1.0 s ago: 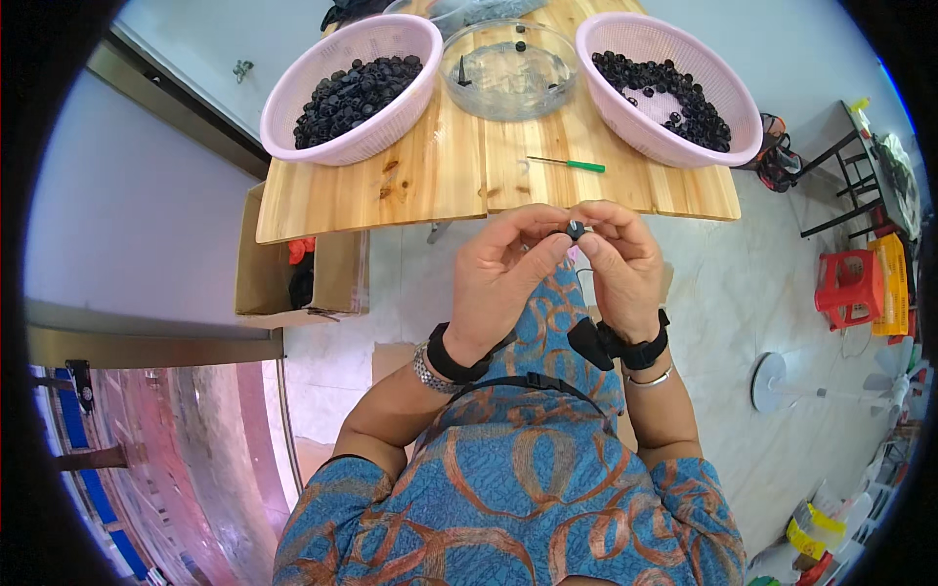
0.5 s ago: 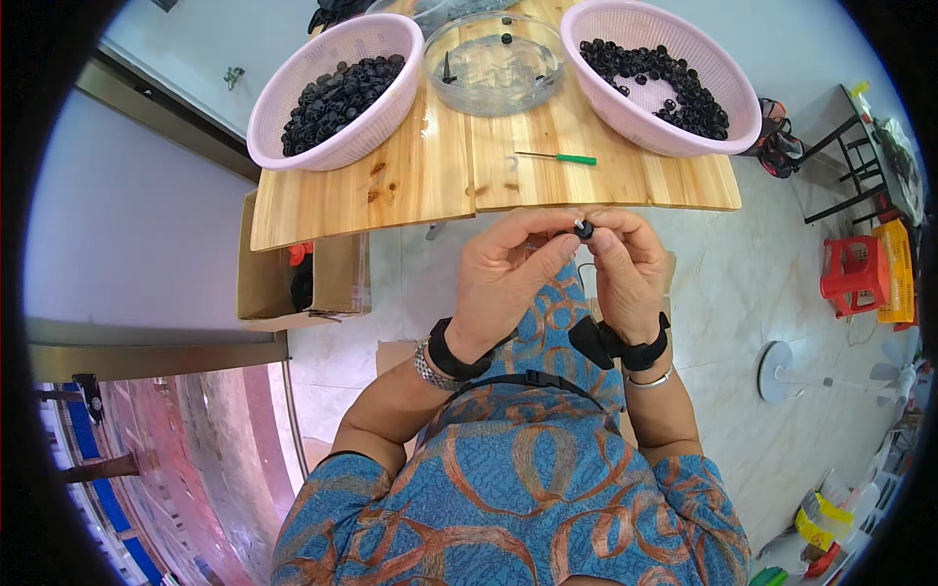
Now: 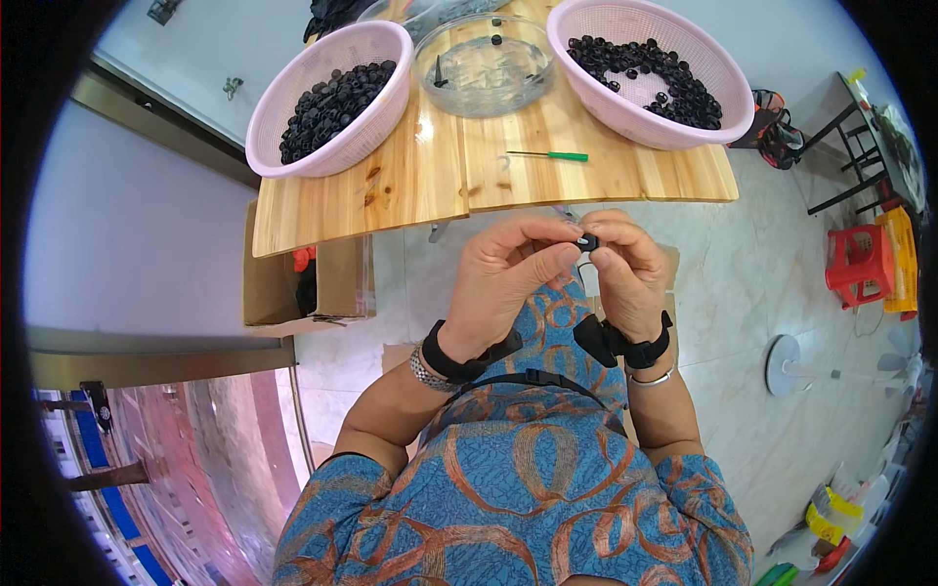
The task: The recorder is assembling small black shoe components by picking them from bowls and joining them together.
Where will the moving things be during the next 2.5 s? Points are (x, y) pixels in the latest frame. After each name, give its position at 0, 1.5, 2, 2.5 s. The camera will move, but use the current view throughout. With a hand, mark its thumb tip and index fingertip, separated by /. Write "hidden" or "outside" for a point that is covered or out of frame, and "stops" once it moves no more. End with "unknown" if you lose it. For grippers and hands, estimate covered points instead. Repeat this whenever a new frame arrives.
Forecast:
small black plastic part with silvery clip: (588, 242) (573, 246) (555, 238) (557, 241)
left hand: (568, 256)/(569, 232) (523, 245)/(532, 212) (515, 242)/(528, 212) (526, 249)/(538, 216)
right hand: (592, 258)/(592, 231) (577, 260)/(583, 238) (561, 253)/(573, 236) (560, 256)/(574, 239)

